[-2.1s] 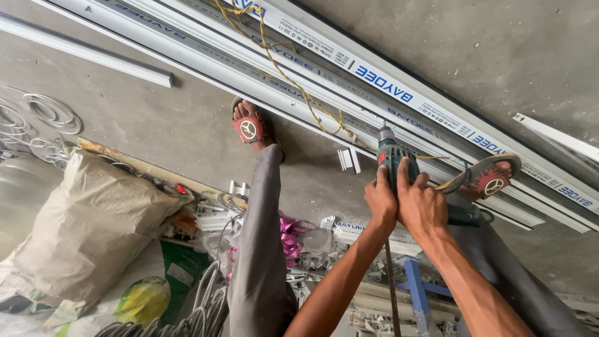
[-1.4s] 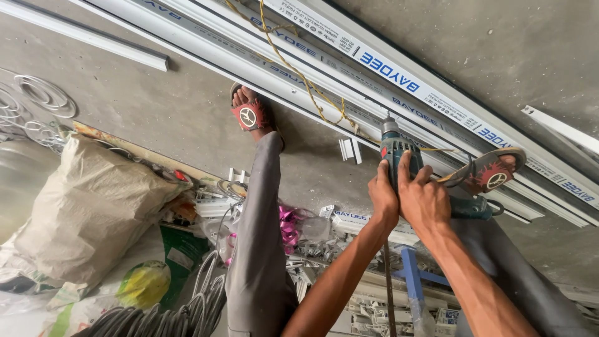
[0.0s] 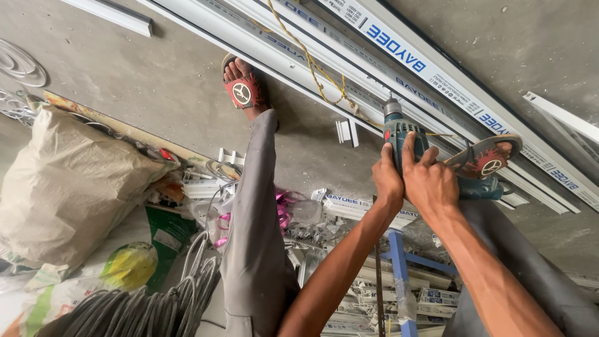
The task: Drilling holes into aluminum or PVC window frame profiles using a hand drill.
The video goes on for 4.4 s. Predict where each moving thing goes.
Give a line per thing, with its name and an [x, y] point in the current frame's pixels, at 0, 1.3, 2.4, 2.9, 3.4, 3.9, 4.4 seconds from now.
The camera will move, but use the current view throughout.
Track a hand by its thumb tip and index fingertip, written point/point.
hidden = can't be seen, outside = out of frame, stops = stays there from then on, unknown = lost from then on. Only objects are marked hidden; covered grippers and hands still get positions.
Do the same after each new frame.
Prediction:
left hand: [384, 146]/[405, 155] [381, 148]/[402, 149] [380, 149]/[402, 147] [381, 150]/[403, 145] stops

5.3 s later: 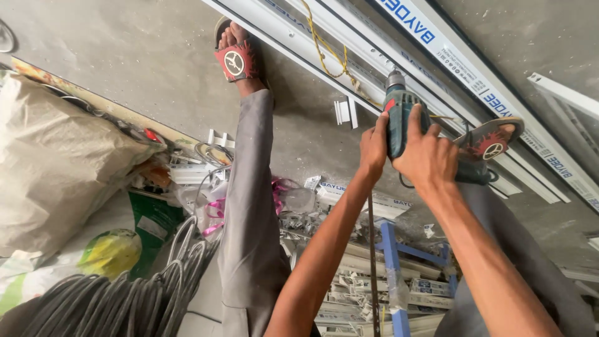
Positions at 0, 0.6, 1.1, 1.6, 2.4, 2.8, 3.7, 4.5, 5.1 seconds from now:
teal corded electric drill: [406, 122] [413, 179] [423, 151] [431, 122] [435, 124] [443, 121] [429, 119] [429, 121] [432, 123]
left hand: [379, 115]/[393, 127] [369, 126]/[375, 125] [364, 127]/[371, 131] [353, 120]/[357, 130] [356, 114]/[359, 123] [353, 112]/[355, 122] [332, 108]/[334, 118] [345, 104]/[346, 114] [351, 103]/[349, 113]
right hand: [405, 143]/[418, 104] [400, 203]/[421, 181] [410, 174]/[429, 158] [416, 145]/[434, 127] [426, 137]/[432, 131] [423, 146]/[480, 136] [410, 145]/[450, 122] [410, 141]/[441, 130] [415, 146]/[447, 129]

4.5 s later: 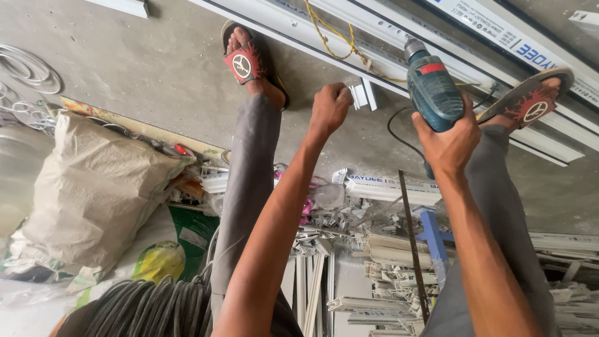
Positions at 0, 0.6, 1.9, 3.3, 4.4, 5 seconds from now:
teal corded electric drill: [433, 89] [439, 92] [512, 152] [472, 117] [449, 103] [458, 110]
left hand: [345, 90]/[348, 100] [350, 88]/[351, 99] [403, 48]/[398, 47] [407, 75]/[409, 90] [427, 69]/[419, 98] [462, 79]/[431, 101]
right hand: [416, 114]/[449, 96] [424, 120]/[458, 96] [504, 182]/[525, 165] [462, 147]/[485, 130] [435, 129]/[465, 110] [446, 129]/[459, 127]

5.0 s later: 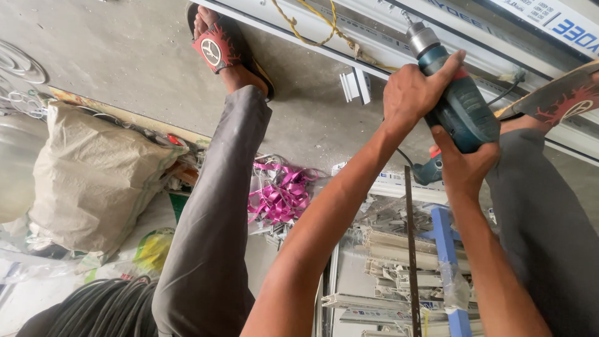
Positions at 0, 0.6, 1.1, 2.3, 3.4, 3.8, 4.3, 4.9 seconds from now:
teal corded electric drill: [456, 101] [443, 98] [443, 98] [445, 102] [332, 213] [340, 231] [330, 214] [324, 194]
left hand: [462, 59]/[428, 86] [434, 52]/[423, 81] [436, 53]/[423, 81] [449, 51]/[423, 76] [311, 144]/[343, 162] [333, 161]/[340, 192] [349, 150]/[359, 180] [337, 147]/[346, 167]
right hand: [436, 127]/[455, 123] [420, 129]/[469, 101] [419, 130]/[467, 102] [424, 133]/[471, 96] [319, 64]/[293, 78] [374, 65]/[367, 69] [317, 110]/[298, 121] [345, 149]/[329, 152]

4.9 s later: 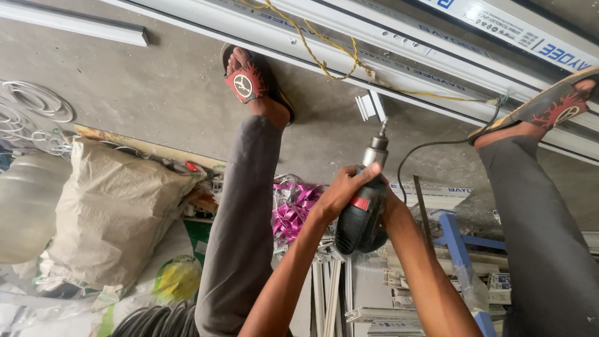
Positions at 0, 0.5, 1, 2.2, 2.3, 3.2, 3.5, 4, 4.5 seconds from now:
teal corded electric drill: [363, 211] [348, 252] [333, 236] [332, 233] [331, 233] [343, 228] [344, 227] [364, 232] [386, 243]
yellow extension wire: [356, 63] [356, 63] [358, 70] [355, 71] [356, 69] [355, 69] [353, 64] [349, 61] [407, 64]
left hand: [375, 166]/[378, 184] [337, 201]/[363, 210] [316, 188]/[347, 196] [322, 193]/[348, 190] [322, 191]/[349, 190] [336, 187]/[364, 191] [335, 181]/[365, 185] [361, 182]/[387, 189] [394, 198]/[407, 204]
right hand: [373, 168]/[357, 171] [397, 114]/[396, 117] [414, 48]/[413, 54] [421, 51]/[421, 58] [422, 52]/[420, 60] [419, 56]/[421, 59] [417, 61]/[419, 64] [436, 54]/[430, 58] [581, 46]/[590, 48]

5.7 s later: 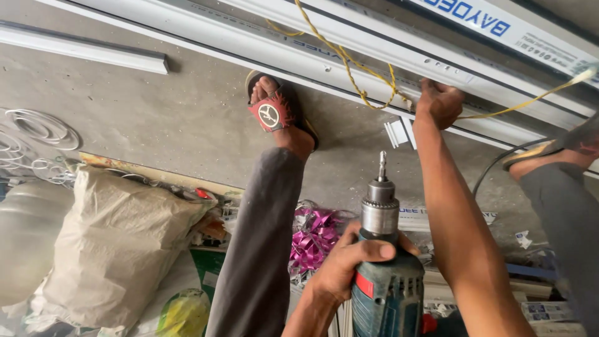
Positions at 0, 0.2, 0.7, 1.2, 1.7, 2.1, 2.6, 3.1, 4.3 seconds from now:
teal corded electric drill: [387, 284] [390, 282] [395, 278] [389, 277] [392, 279] [399, 279] [400, 272] [402, 280] [518, 168]
left hand: [385, 251]/[407, 248] [391, 256]/[412, 252] [402, 257]/[418, 251] [399, 250]/[416, 243] [402, 233]/[419, 235] [413, 234]/[428, 236] [413, 227]/[429, 231] [410, 230]/[434, 236] [519, 115]/[521, 131]
right hand: [422, 80]/[430, 86] [424, 84]/[430, 89] [414, 89]/[429, 93] [422, 84]/[426, 94] [440, 130]/[444, 122] [432, 149]/[420, 142] [428, 137]/[415, 137] [438, 155]/[419, 150] [507, 208]/[554, 180]

